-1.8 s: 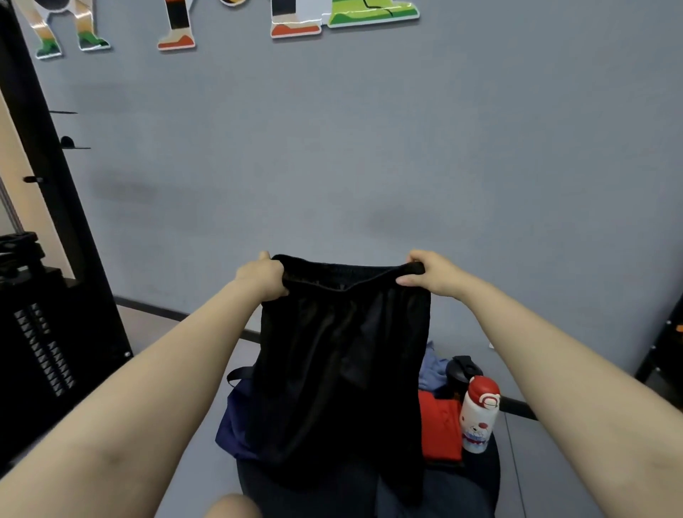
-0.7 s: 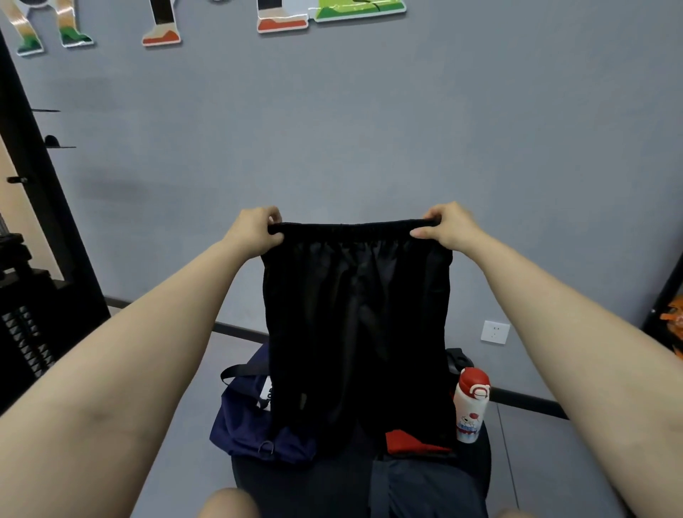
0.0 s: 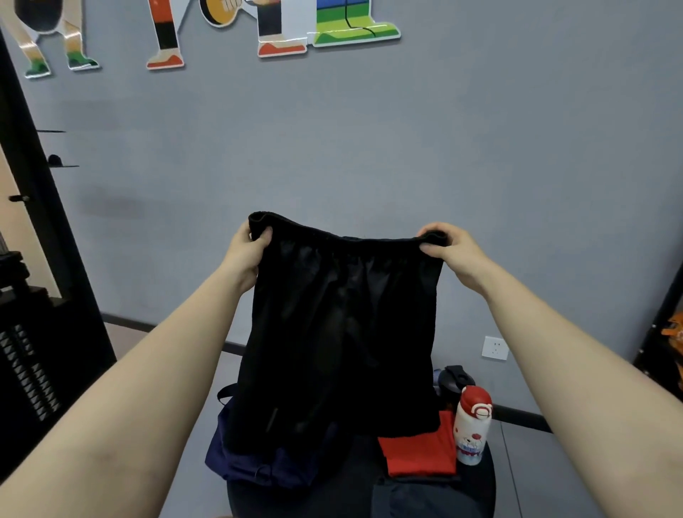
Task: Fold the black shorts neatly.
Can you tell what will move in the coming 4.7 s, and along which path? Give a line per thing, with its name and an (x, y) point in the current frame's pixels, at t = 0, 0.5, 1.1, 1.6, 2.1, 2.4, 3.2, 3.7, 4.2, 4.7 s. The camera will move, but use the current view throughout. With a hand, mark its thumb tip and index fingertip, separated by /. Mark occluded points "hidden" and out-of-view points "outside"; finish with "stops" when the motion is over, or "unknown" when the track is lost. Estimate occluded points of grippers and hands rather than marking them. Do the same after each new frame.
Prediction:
black shorts: (341, 336) (346, 353) (358, 361) (372, 338) (353, 344) (354, 350) (386, 379) (370, 384) (363, 392) (356, 400)
left hand: (271, 225)/(276, 220) (331, 238)/(333, 245) (350, 245)/(353, 252) (353, 281)/(337, 249) (326, 243)/(325, 245) (341, 281)/(337, 255) (349, 321)/(363, 315) (336, 280)/(330, 286) (327, 291)/(323, 293) (329, 294)/(318, 269)
right hand: (422, 250)/(417, 239) (369, 247)/(365, 233) (354, 248)/(345, 238) (368, 227)/(381, 217) (389, 235)/(394, 222) (379, 242)/(388, 230) (382, 270)/(387, 256) (396, 275)/(399, 262) (391, 272)/(390, 266) (394, 282)/(394, 273)

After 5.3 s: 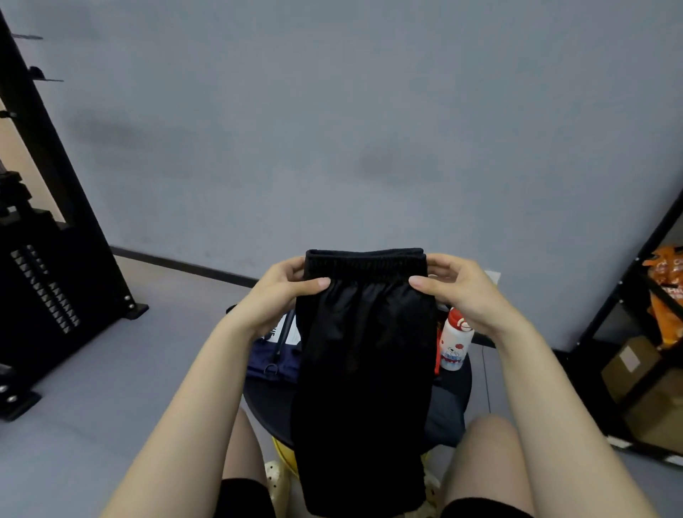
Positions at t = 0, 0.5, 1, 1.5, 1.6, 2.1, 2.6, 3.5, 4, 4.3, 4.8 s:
black shorts: (363, 385) (341, 408) (337, 380) (330, 374) (328, 371) (327, 379) (328, 381) (326, 387) (326, 387) (325, 390) (326, 378)
left hand: (327, 283)/(336, 266) (320, 342)/(315, 333) (317, 317)/(313, 313) (319, 308)/(315, 304) (320, 308)/(316, 305) (317, 325)/(309, 322) (299, 365)/(293, 358) (287, 444)/(275, 440) (290, 440)/(285, 443) (294, 435)/(284, 437) (292, 397)/(288, 396)
right hand: (411, 283)/(406, 264) (375, 345)/(381, 334) (367, 321)/(370, 312) (361, 310)/(365, 306) (362, 310)/(365, 306) (359, 327)/(365, 319) (350, 384)/(362, 372) (358, 435)/(372, 435) (358, 446)/(366, 447) (359, 443)/(362, 444) (367, 397)/(365, 396)

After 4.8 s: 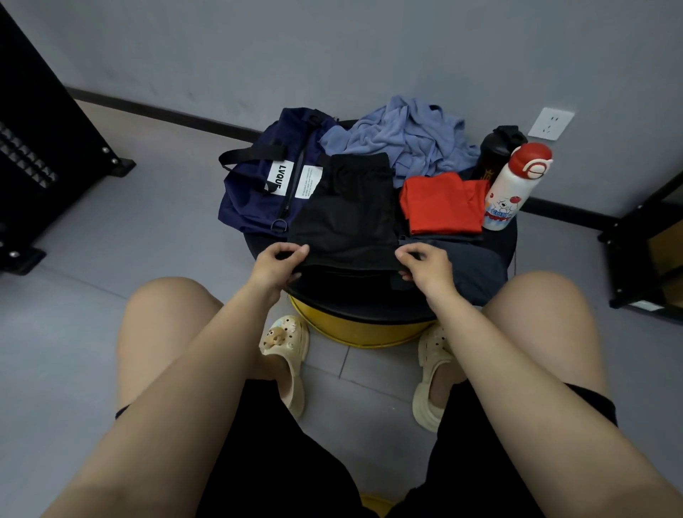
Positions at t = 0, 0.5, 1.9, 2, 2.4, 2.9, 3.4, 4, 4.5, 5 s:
black shorts: (349, 230) (353, 221) (363, 223) (361, 222) (357, 214) (353, 218) (359, 204) (357, 200) (353, 203) (355, 207)
left hand: (306, 250)/(302, 249) (298, 222)/(294, 212) (316, 198)/(318, 194) (318, 193)/(316, 191) (314, 173)/(312, 181) (329, 190)/(322, 193) (318, 165)/(314, 165) (344, 203)/(339, 191) (314, 205)/(302, 203) (325, 211)/(315, 208)
right hand: (400, 252)/(398, 251) (403, 227)/(400, 219) (416, 202)/(417, 205) (415, 203)/(415, 204) (406, 187)/(409, 194) (400, 197)/(406, 189) (401, 185)/(401, 177) (371, 216)/(368, 204) (347, 218)/(346, 198) (340, 231)/(340, 209)

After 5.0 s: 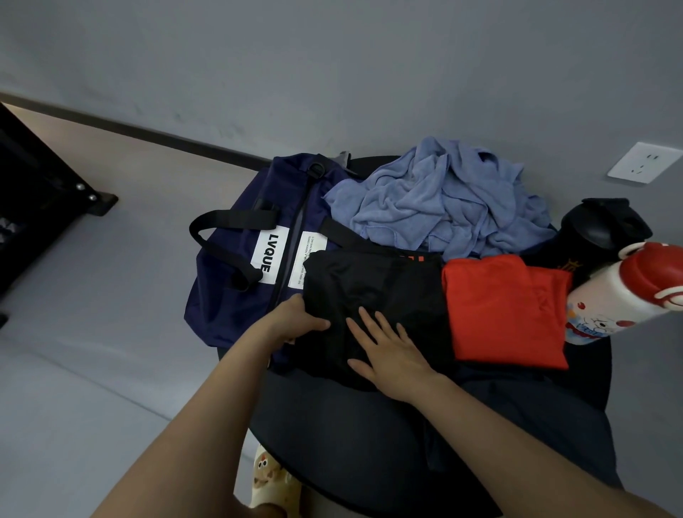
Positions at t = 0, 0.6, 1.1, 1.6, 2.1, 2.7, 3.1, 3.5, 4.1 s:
black shorts: (371, 312) (392, 306) (391, 305) (366, 302) (394, 306) (405, 313) (406, 314) (394, 306) (337, 327)
left hand: (328, 322)/(315, 307) (353, 287)/(361, 295) (368, 273)/(360, 278) (306, 263)/(301, 260) (381, 266)/(368, 250) (384, 281)/(361, 264) (408, 306)/(385, 285) (391, 290)/(359, 276) (285, 316)/(265, 272)
right hand: (349, 355)/(350, 314) (350, 338)/(362, 315) (383, 337)/(378, 319) (342, 333)/(338, 321) (380, 348)/(391, 328) (417, 326)/(445, 284) (400, 338)/(419, 298) (420, 321)/(396, 271) (377, 325)/(328, 298)

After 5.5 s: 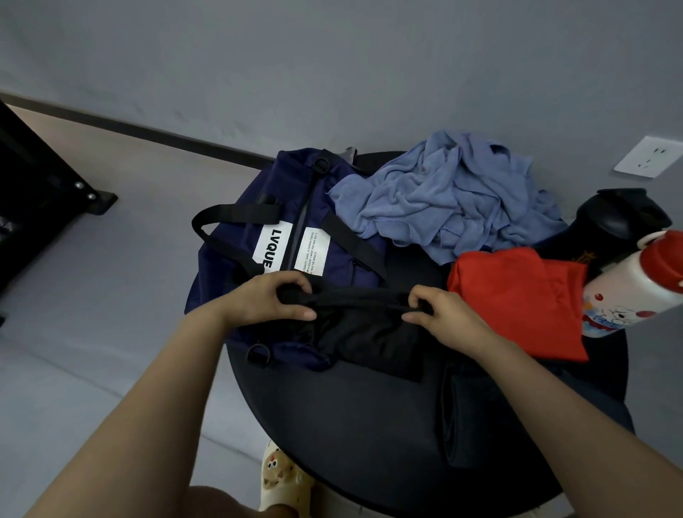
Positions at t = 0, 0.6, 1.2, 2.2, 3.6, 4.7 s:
black shorts: (363, 326) (357, 319) (355, 322) (362, 312) (539, 406) (536, 409)
left hand: (317, 316)/(313, 298) (323, 284)/(311, 283) (325, 281)/(281, 275) (303, 277)/(284, 288) (486, 360)/(444, 361) (535, 462)/(539, 381)
right hand: (403, 318)/(417, 314) (381, 298)/(381, 291) (367, 316)/(359, 288) (403, 299)/(417, 293) (599, 400)/(619, 384) (545, 464)/(568, 380)

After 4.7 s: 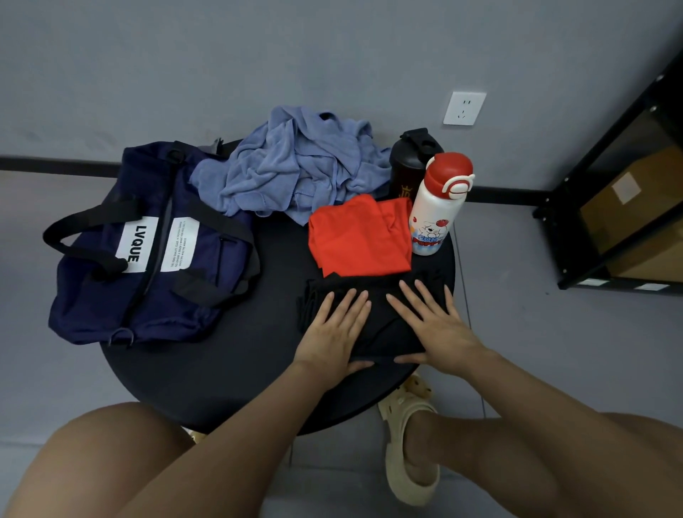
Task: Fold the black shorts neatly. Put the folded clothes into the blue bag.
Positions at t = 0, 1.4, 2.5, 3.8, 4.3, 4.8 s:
black shorts: (378, 317) (390, 306) stops
navy blue duffel bag: (156, 246) (155, 248) (173, 308) (181, 307) stops
left hand: (377, 356)/(370, 293) (177, 319)/(161, 275) (228, 376)/(227, 375) (96, 337)/(101, 287) (80, 314)/(90, 261) (62, 300)/(83, 234)
right hand: (391, 358)/(394, 287) (219, 303)/(222, 257) (233, 356)/(219, 321) (194, 334)/(170, 302) (195, 270)/(177, 254) (199, 245)/(187, 222)

